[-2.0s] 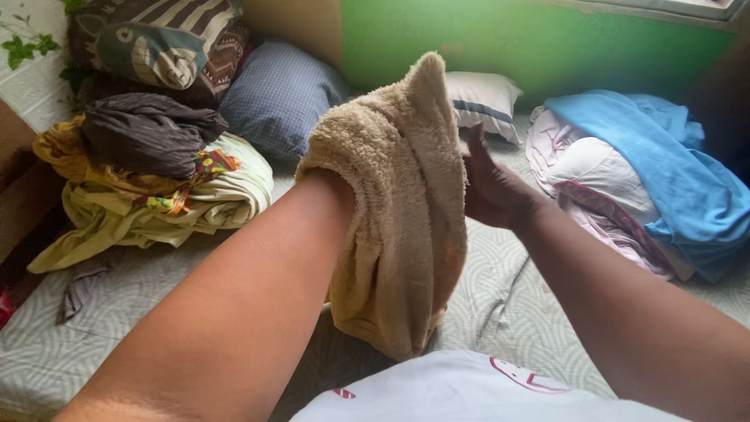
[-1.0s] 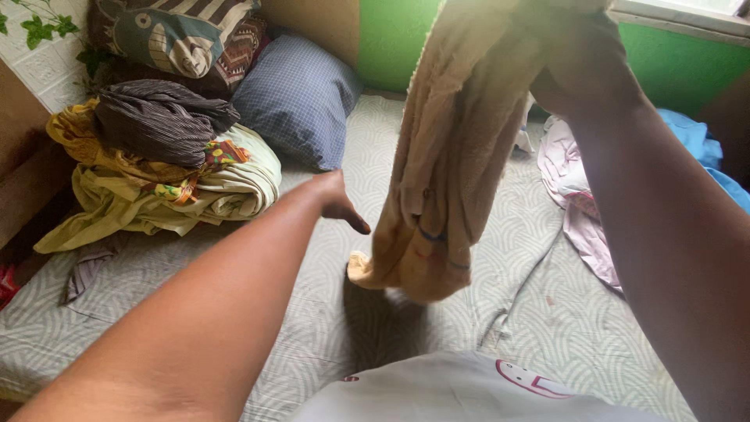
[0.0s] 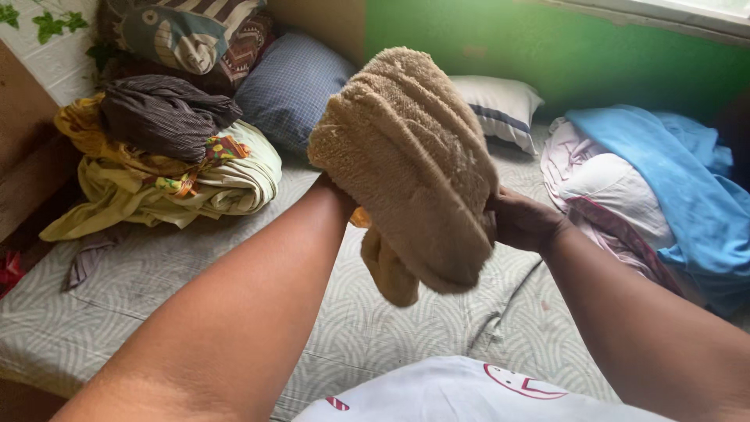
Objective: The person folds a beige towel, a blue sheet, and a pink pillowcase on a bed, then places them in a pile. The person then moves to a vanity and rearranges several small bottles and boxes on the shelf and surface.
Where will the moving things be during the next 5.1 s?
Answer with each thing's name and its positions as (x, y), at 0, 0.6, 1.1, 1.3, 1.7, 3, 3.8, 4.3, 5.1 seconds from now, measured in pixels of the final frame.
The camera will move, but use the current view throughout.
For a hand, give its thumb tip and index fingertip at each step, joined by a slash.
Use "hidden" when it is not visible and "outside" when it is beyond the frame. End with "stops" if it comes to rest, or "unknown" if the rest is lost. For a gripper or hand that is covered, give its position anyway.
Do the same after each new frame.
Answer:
beige towel: (408, 170) (360, 238) (236, 259) (167, 211) (128, 252) hidden hidden hidden hidden
left hand: (356, 99)/(391, 102) (263, 233)/(335, 238) (150, 238)/(197, 238) (67, 209)/(112, 208) (143, 231)/(121, 244) (642, 355)/(615, 287) outside outside outside
right hand: (489, 201)/(467, 194) (366, 209)/(352, 219) (252, 211)/(242, 232) (256, 230)/(256, 246) (315, 255)/(321, 268) outside outside outside outside

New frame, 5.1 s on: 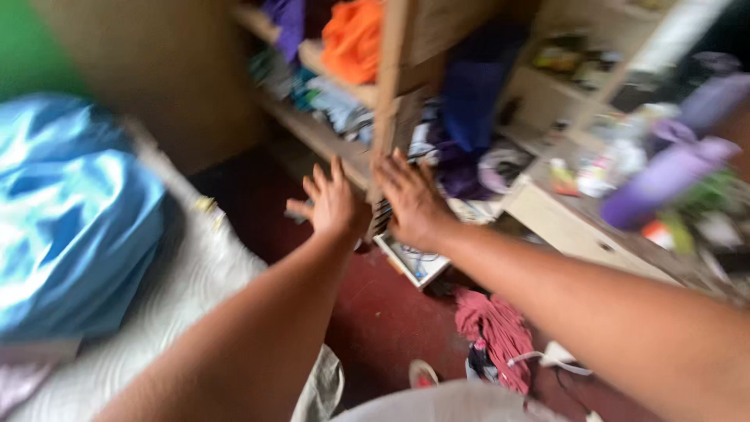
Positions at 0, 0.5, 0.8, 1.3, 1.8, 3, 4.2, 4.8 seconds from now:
blue sheet: (70, 217) (70, 217) (70, 217) (70, 217) (70, 217) outside outside (1, 125)
left hand: (362, 209)/(331, 156) (257, 167)/(189, 138) (185, 174)/(102, 162) (71, 161)/outside (15, 183)/outside outside outside outside
right hand: (391, 228)/(374, 171) (291, 173)/(247, 132) (219, 178)/(163, 142) (133, 172)/(59, 167) (84, 206)/(10, 211) (35, 185)/(24, 195) outside outside

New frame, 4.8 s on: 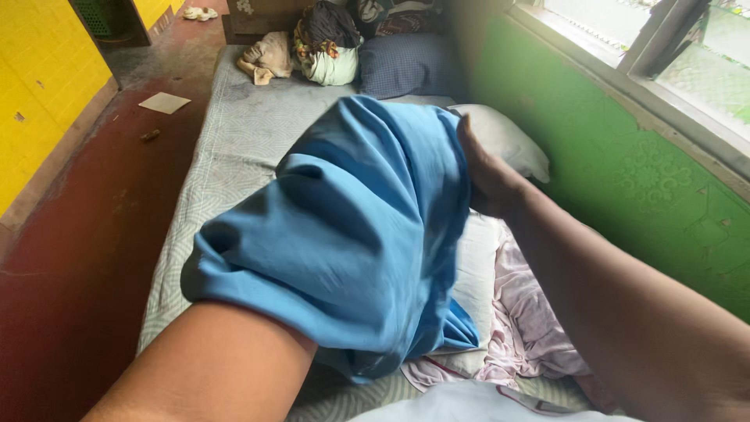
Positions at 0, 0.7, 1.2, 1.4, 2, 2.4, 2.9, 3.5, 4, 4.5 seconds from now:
blue sheet: (346, 234) (408, 230) (380, 217) (375, 208) (375, 198) (375, 232) (353, 186) (381, 183) (350, 188) (389, 190)
left hand: (310, 82)/(349, 103) (273, 128)/(331, 166) (291, 131)/(314, 134) (272, 83)/(291, 78) (233, 96)/(222, 97) (392, 90)/(397, 110) (342, 208)/(302, 196) (322, 125)/(358, 123) (310, 123)/(309, 132) (361, 190)/(394, 192)
right hand: (468, 118)/(426, 138) (552, 137)/(513, 145) (501, 88)/(475, 110) (462, 146)/(469, 134) (505, 103)/(482, 110) (383, 136)/(394, 115) (395, 74)/(370, 75) (454, 156)/(420, 152) (414, 157)/(388, 166) (453, 176)/(426, 172)

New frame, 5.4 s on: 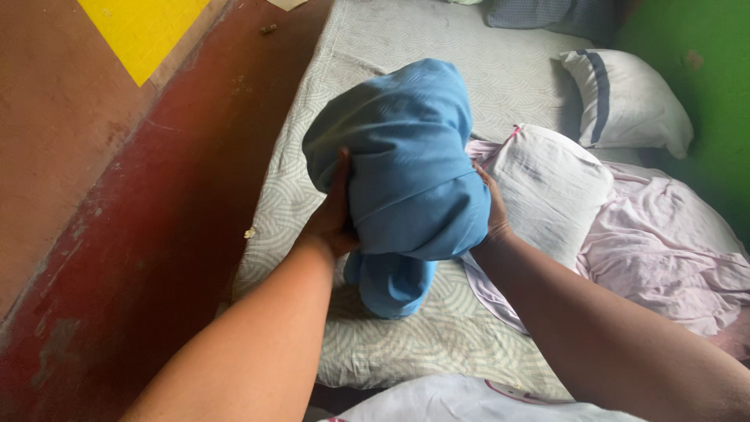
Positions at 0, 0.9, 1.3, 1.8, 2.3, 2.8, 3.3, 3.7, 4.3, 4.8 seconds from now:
blue sheet: (398, 173) (285, 146) (267, 124) (239, 63) (220, 31) (233, 5) outside outside outside outside
left hand: (347, 149)/(389, 169) (196, 98)/(262, 120) (152, 76)/(233, 107) (137, 27)/(202, 92) outside/(187, 18) outside outside outside outside outside
right hand: (472, 163)/(449, 157) (340, 134)/(324, 127) (319, 107)/(302, 102) (271, 42)/(263, 33) (245, 14)/(242, 12) outside outside outside outside outside

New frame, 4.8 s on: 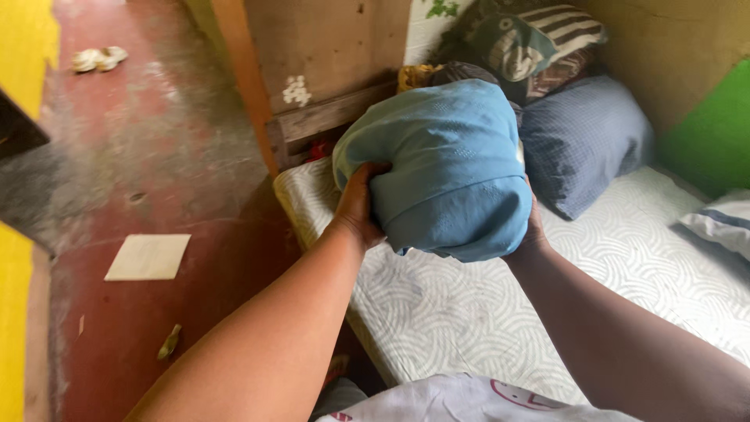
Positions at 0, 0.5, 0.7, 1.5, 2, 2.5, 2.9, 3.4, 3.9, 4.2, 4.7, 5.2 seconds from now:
blue sheet: (436, 170) (443, 91) (450, 57) (417, 15) (417, 15) hidden hidden hidden hidden hidden hidden hidden
left hand: (383, 162)/(408, 168) (398, 77)/(421, 91) (403, 42)/(423, 54) (456, 69)/(448, 91) (538, 134)/(528, 138) (672, 347)/(737, 301) outside outside unknown
right hand: (524, 165)/(485, 159) (530, 107)/(487, 110) (527, 93)/(487, 99) (563, 106)/(529, 115) (653, 191)/(614, 197) (749, 397)/outside outside unknown

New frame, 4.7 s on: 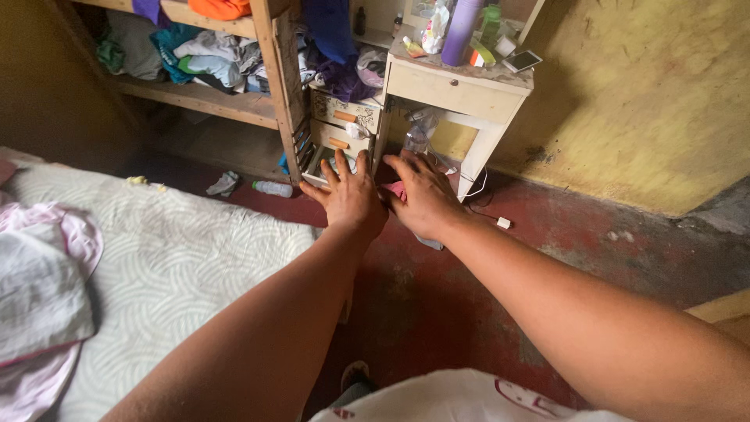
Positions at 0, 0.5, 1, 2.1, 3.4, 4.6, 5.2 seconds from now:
white pillow with pink trim: (37, 293) (37, 293) (37, 293) (37, 293) (37, 293) (37, 293) outside
left hand: (372, 200)/(359, 153) (338, 136)/(312, 93) (264, 126)/(219, 92) (72, 184)/outside outside outside outside
right hand: (384, 196)/(391, 158) (342, 130)/(341, 101) (264, 116)/(251, 88) (69, 170)/(13, 155) outside outside outside

